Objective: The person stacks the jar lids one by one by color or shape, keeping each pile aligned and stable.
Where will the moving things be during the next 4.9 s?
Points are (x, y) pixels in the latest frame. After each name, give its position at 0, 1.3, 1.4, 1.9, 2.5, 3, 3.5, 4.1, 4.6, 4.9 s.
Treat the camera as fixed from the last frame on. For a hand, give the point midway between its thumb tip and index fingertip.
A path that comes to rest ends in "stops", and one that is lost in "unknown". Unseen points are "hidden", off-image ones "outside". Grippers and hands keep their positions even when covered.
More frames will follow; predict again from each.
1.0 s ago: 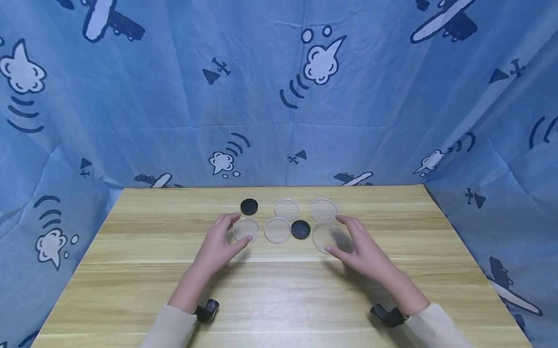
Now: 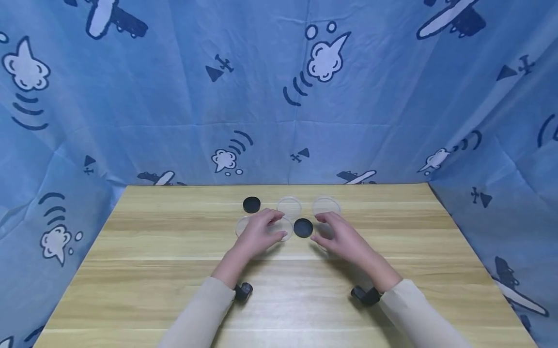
black jar lid: (303, 228) (304, 227) (304, 226) (304, 227) (304, 229) (299, 231) (282, 241) (267, 255) (257, 263) (253, 266)
left hand: (295, 224) (312, 227) (312, 227) (313, 227) (314, 227) (309, 231) (294, 243) (276, 255) (267, 263) (264, 266)
right hand: (323, 226) (316, 228) (316, 229) (315, 228) (316, 230) (311, 233) (295, 242) (278, 256) (268, 263) (265, 266)

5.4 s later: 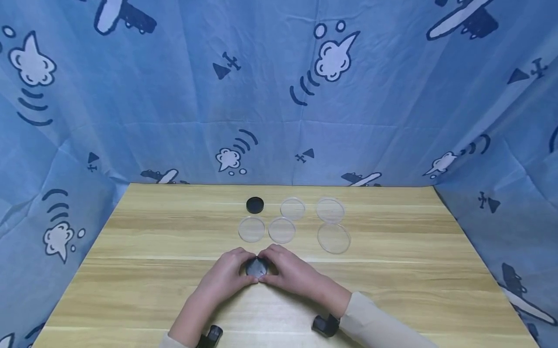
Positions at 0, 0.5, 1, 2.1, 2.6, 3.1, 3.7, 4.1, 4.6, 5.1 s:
left hand: (266, 269) (266, 269) (266, 269) (265, 269) (261, 248) (258, 209) (263, 203) stops

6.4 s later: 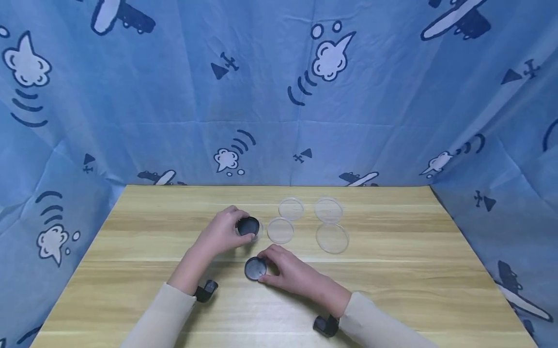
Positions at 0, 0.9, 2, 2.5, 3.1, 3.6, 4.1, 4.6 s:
black jar lid: (248, 226) (248, 270) (254, 266) stops
left hand: (261, 226) (261, 271) (268, 267) stops

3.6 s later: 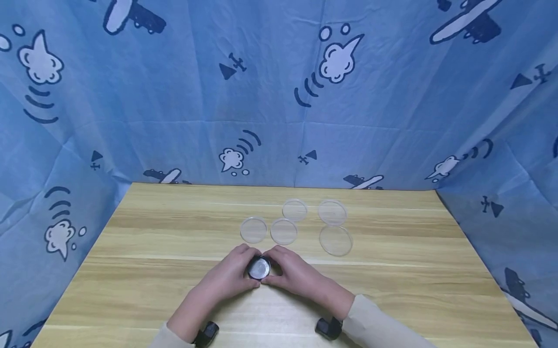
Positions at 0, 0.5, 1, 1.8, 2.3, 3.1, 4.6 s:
right hand: (270, 269) (270, 269) (270, 269) (270, 270) (270, 269) (281, 252) (297, 233)

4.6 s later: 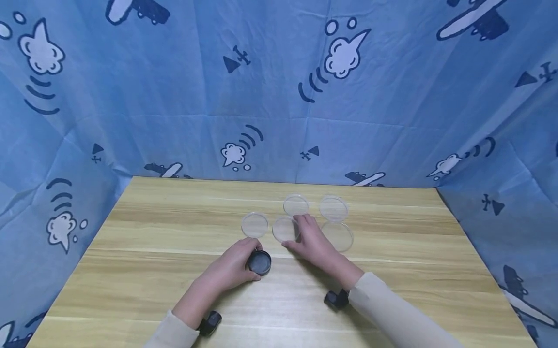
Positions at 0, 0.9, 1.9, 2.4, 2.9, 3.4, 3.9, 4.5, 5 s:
clear round plastic lid: (285, 229) (296, 257) (301, 265) stops
right hand: (298, 229) (308, 257) (313, 266) (313, 267) (313, 267) (312, 261) (303, 237) (285, 226) (276, 222)

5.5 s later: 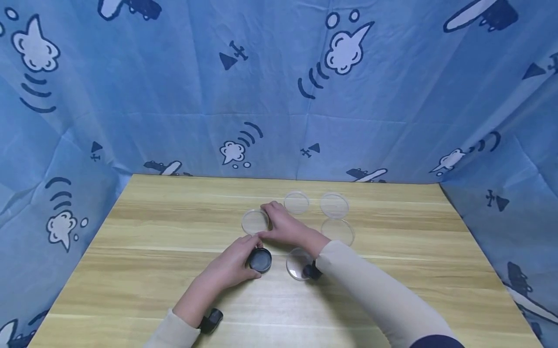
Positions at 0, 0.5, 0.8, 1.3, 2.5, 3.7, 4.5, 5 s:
clear round plastic lid: (255, 222) (256, 222) (256, 223) (256, 223) (268, 227) (287, 236) (297, 251) (300, 258)
right hand: (269, 220) (268, 221) (270, 222) (269, 222) (282, 227) (301, 237) (312, 252) (315, 258)

